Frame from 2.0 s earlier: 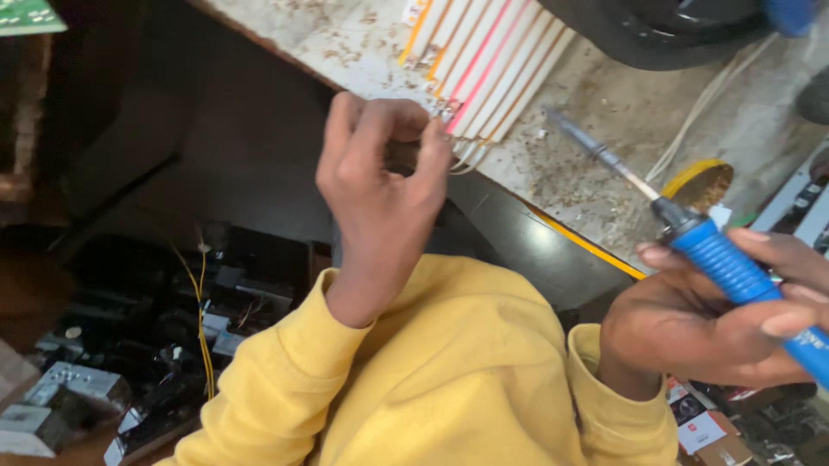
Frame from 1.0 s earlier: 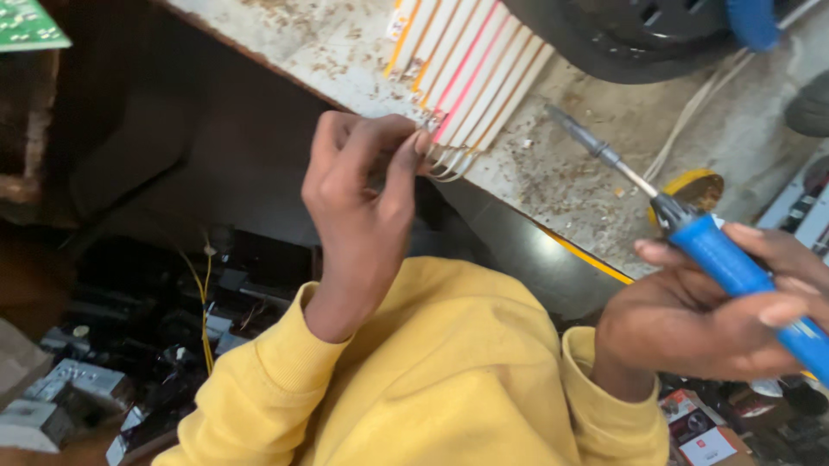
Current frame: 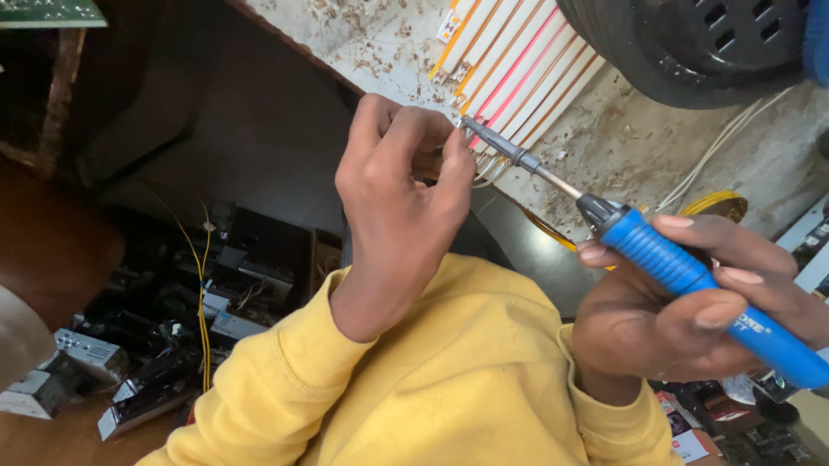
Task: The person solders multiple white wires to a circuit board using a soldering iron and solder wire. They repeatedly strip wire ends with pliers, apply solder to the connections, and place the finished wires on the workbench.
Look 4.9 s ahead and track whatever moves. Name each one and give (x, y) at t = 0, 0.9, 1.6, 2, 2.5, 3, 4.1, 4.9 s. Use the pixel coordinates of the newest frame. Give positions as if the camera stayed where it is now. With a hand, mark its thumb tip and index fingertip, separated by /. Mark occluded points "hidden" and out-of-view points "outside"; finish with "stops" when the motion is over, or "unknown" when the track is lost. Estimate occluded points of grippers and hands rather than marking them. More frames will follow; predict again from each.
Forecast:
blue soldering iron: (644, 246) (632, 256) (647, 264) (692, 288) (730, 386) (656, 350) (640, 333) (640, 333)
short white jumper wire: (477, 171) (481, 174) (484, 177) (483, 178) (482, 184) (460, 187) (477, 159) hidden
left hand: (459, 136)/(449, 134) (458, 138)/(441, 142) (455, 142)/(444, 143) (459, 134)/(445, 140) (480, 141)/(461, 136) (451, 153)/(438, 159) (520, 181)/(431, 152) (492, 165)/(459, 159)
right hand: (727, 303)/(746, 265) (709, 311)/(735, 278) (724, 328)/(736, 287) (779, 354)/(787, 311) (768, 405)/(758, 390) (664, 346)/(658, 335) (562, 249)/(560, 240) outside

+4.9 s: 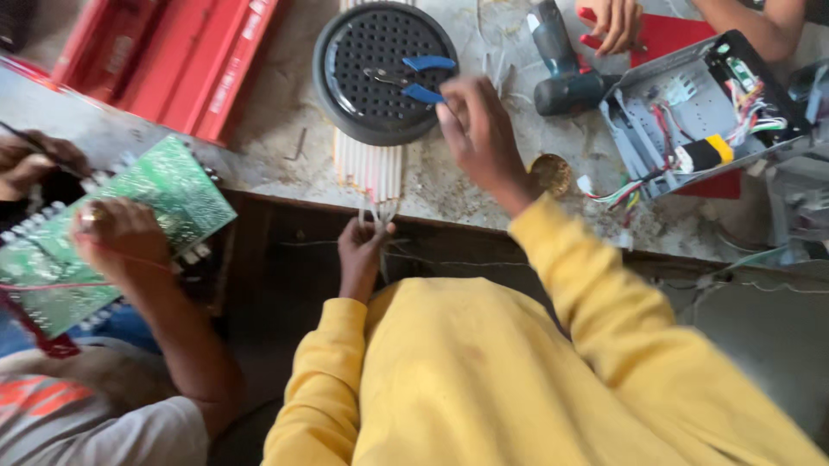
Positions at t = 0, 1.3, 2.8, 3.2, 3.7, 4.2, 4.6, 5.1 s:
blue-handled cutting pliers: (412, 79) (561, 309) (544, 222) (541, 190) (554, 190) (557, 179) (563, 179) (564, 178)
white wire piece: hidden hidden (519, 159) (504, 106) (522, 111) (528, 99) stops
left hand: (393, 223)/(381, 230) (435, 269)/(427, 264) (521, 161)/(504, 147) (527, 135)/(498, 117) (538, 135)/(511, 123) (552, 133)/(524, 125) (556, 134)/(530, 126) (562, 139)/(536, 132)
right hand: (447, 112)/(451, 97) (558, 318)/(550, 306) (532, 210)/(531, 204) (531, 196)/(532, 179) (544, 200)/(544, 183) (545, 193)/(549, 174) (552, 191)/(553, 172) (554, 186)/(561, 175)

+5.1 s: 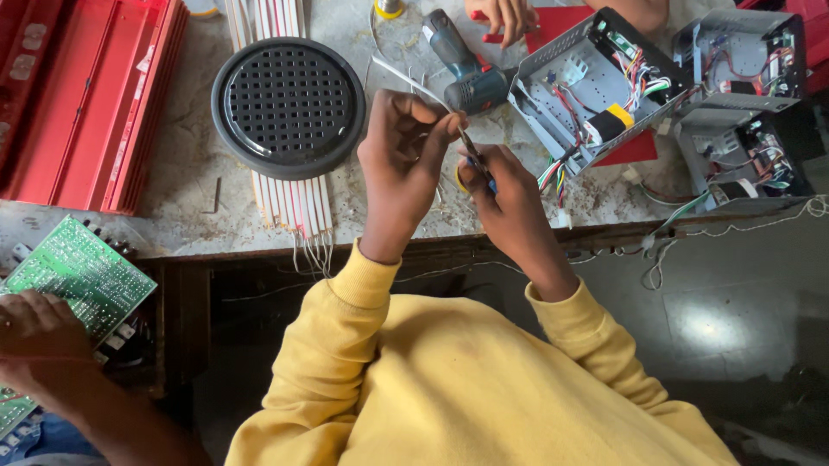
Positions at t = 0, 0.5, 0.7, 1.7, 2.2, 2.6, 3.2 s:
blue-handled cutting pliers: (475, 160) (474, 161) (470, 159) (470, 153) (469, 157) (453, 171) (467, 166)
white wire piece: (414, 85) (414, 85) (411, 90) (404, 93) (415, 104) (404, 120) hidden
left hand: (453, 120)/(426, 118) (447, 123)/(423, 120) (447, 126)/(422, 124) (439, 128)/(422, 122) (435, 126)/(410, 125) (419, 135)/(392, 138) (431, 155)/(412, 136)
right hand: (465, 168)/(469, 157) (464, 171)/(465, 144) (462, 168)/(465, 152) (459, 163)/(464, 147) (456, 166)/(455, 151) (445, 176)/(426, 160) (455, 171)/(461, 152)

